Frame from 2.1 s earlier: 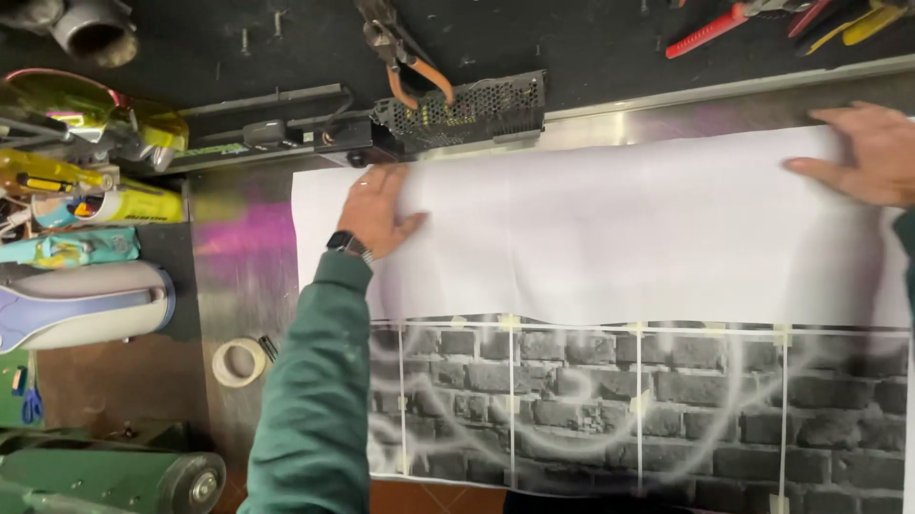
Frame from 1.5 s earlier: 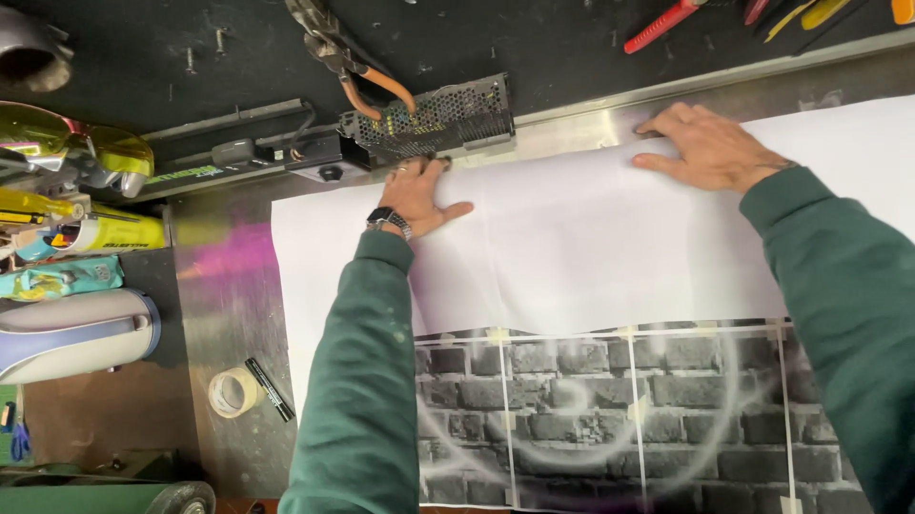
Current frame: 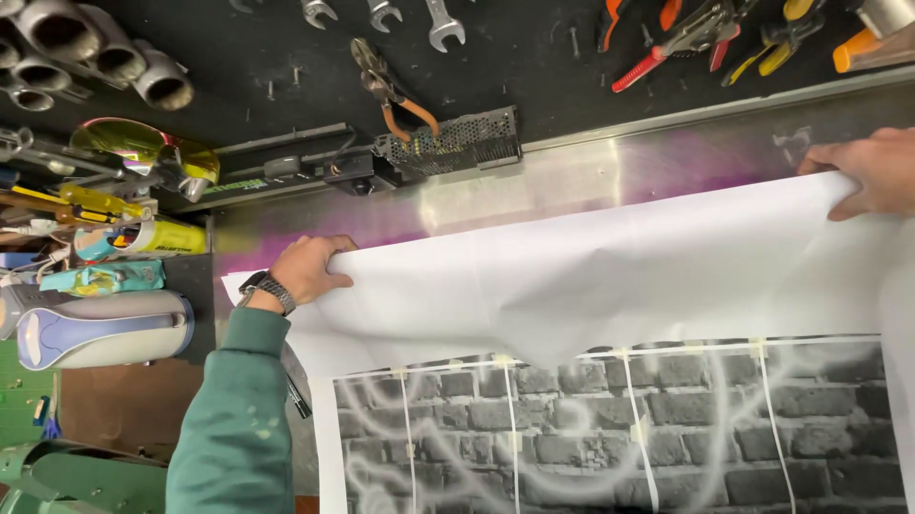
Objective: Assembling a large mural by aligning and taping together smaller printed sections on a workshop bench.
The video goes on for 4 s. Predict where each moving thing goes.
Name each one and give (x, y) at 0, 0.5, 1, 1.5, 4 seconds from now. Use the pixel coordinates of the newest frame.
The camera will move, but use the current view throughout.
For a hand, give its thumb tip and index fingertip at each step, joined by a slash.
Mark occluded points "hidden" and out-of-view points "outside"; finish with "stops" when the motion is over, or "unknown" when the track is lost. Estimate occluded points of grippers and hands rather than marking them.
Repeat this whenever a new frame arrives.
large taped brick-print mural: (586, 357) (598, 277) (595, 248) (594, 242) hidden
left hand: (350, 282)/(356, 256) (348, 225)/(341, 199) (353, 222)/(342, 188) (333, 215)/(333, 205) (361, 332)/(345, 297)
right hand: (837, 216)/(809, 178) outside outside outside unknown

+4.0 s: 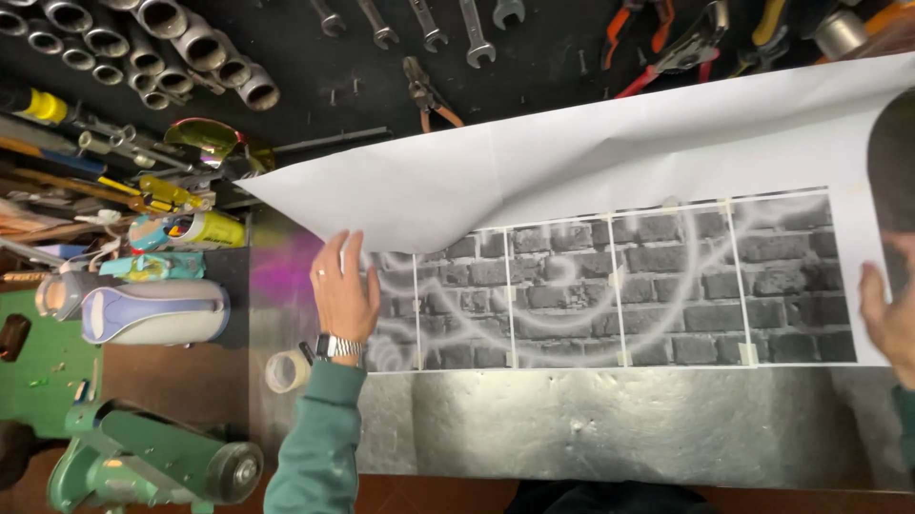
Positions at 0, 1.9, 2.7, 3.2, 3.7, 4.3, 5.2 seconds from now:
brick-print sheet with wide L-shaped margin: hidden outside (771, 333) (549, 358) (423, 396) (386, 415) (383, 413)
left hand: (369, 264)/(356, 229) (787, 476)/(779, 452) (670, 506)/(665, 483) (501, 429)/(523, 404) (385, 428)/(387, 416) (340, 416)/(346, 418) (339, 412)/(340, 419)

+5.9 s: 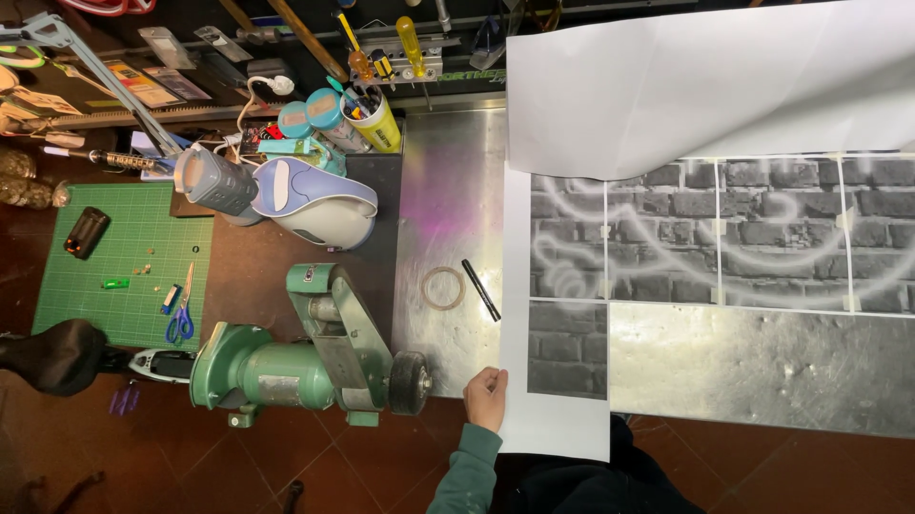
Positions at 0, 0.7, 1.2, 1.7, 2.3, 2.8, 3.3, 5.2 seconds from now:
brick-print sheet with wide L-shaped margin: (556, 378) (556, 381) (556, 380) (555, 380) (557, 381) (555, 379) (536, 368) (536, 368)
left hand: (504, 371)/(503, 381) (504, 374)/(503, 383) (504, 373)/(503, 384) (501, 383)/(498, 388) (501, 383)/(500, 387) (498, 383)/(495, 387) (489, 387)/(487, 392) (883, 482)/(871, 478)
right hand: (691, 422)/(681, 420) (672, 414)/(663, 413) (664, 412)/(656, 413) (630, 411)/(624, 414) (613, 407)/(607, 411) (601, 405)/(596, 410) outside unknown

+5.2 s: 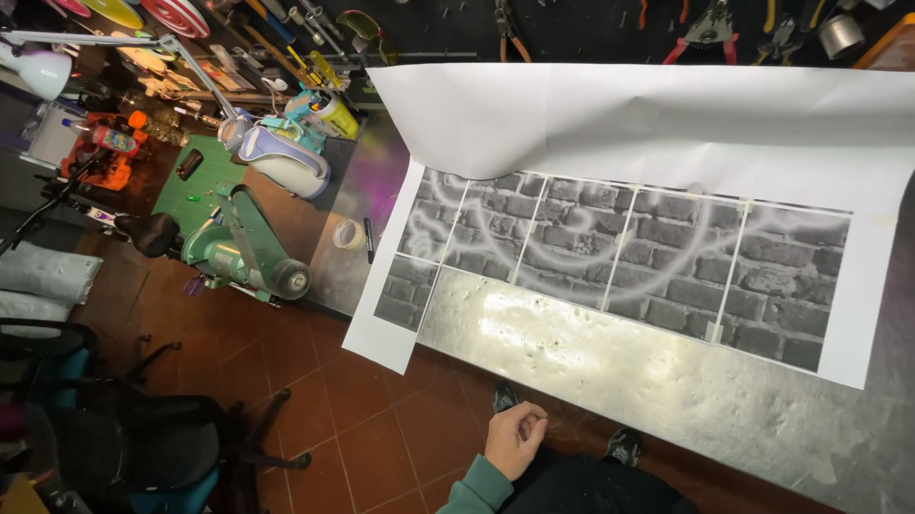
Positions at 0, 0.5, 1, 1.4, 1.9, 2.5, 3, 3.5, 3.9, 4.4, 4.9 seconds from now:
brick-print sheet with wide bottom margin: hidden hidden hidden (506, 383) (441, 326) (461, 327) (466, 330) (465, 331) (466, 330) (464, 330) (478, 336)
left hand: (544, 420)/(543, 417) (551, 419)/(549, 417) (555, 398)/(567, 404) (446, 365)/(482, 353) (405, 315)/(402, 287) (429, 311)/(430, 291) (419, 326)/(423, 309) (415, 326)/(418, 312) (414, 326)/(418, 311) (414, 326)/(418, 312) (397, 324)/(400, 313)

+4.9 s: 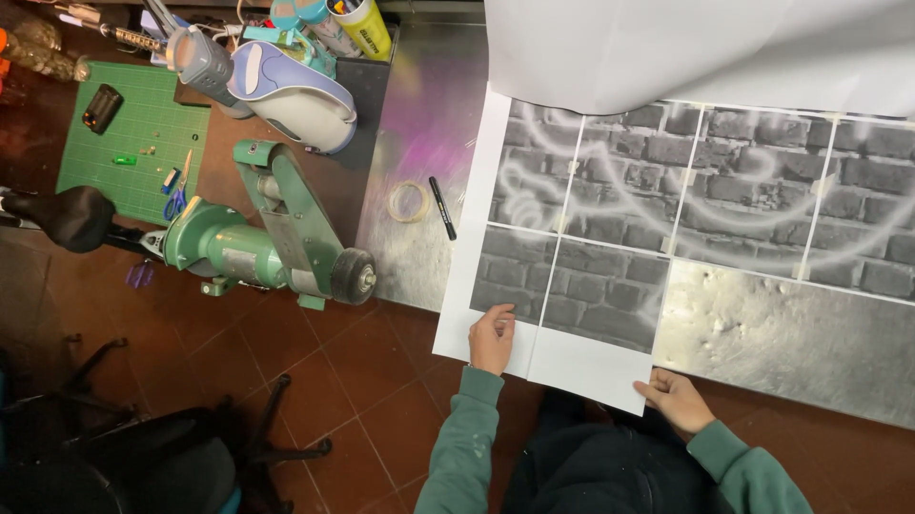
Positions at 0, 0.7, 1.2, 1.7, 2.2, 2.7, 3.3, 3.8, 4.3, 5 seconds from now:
roll of masking tape: (407, 201) (407, 201) (412, 203) (556, 361) (534, 357) (530, 359) (509, 356) (395, 255) (386, 259) (386, 259)
small strip of masking tape: hidden hidden hidden hidden (593, 361) (574, 364) (621, 342) (605, 341) (583, 340) (640, 289)
left hand: (511, 322)/(512, 307) (453, 267)/(451, 255) (430, 229)/(429, 221) (556, 391)/(558, 384) (568, 364)/(567, 360) (567, 372)/(569, 359) (540, 364)/(545, 356) (412, 257)/(416, 223) (581, 353)/(579, 336) (566, 324)/(570, 307)
right hand: (639, 385)/(633, 381) (648, 384)/(655, 380) (661, 378)/(664, 363) (592, 370)/(590, 353) (612, 366)/(623, 349) (581, 374)/(582, 359) (625, 338)/(627, 333) (610, 350)/(617, 309) (587, 347)/(595, 335) (618, 285)/(620, 284)

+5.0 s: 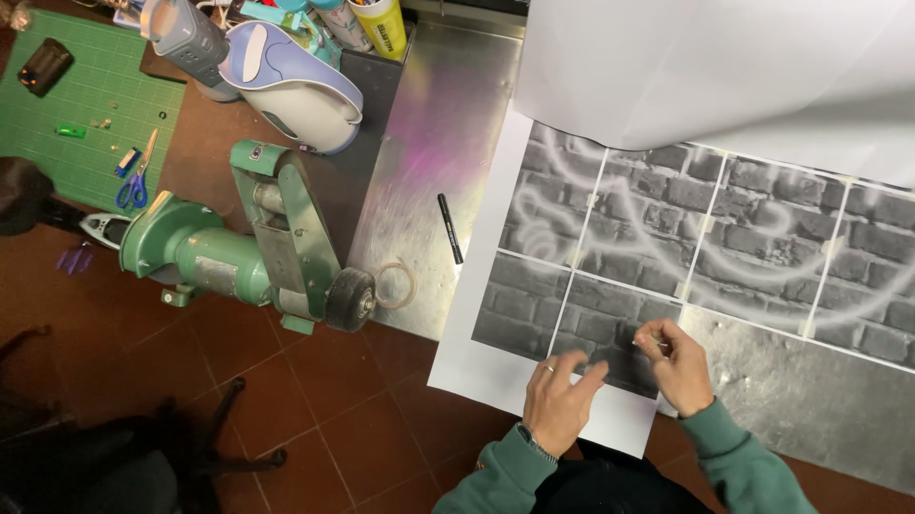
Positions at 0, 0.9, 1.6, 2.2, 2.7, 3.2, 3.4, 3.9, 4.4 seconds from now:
small strip of masking tape: (661, 344) (607, 293) (575, 276) (580, 260) (576, 257) hidden hidden hidden hidden
left hand: (591, 382)/(598, 365) (565, 339)/(573, 295) (572, 333)/(569, 294) (575, 333)/(566, 293) (575, 332)/(565, 291) (575, 329)/(566, 288) (573, 328)/(549, 285) (566, 323)/(546, 278) (548, 317)/(512, 262)
right hand: (639, 337)/(639, 336) (603, 293)/(604, 289) (570, 275)/(574, 269) (571, 275)/(586, 246) (575, 268)/(577, 253) (572, 295)/(570, 288) (577, 278)/(578, 272) (542, 271)/(534, 242) (508, 247)/(508, 242)

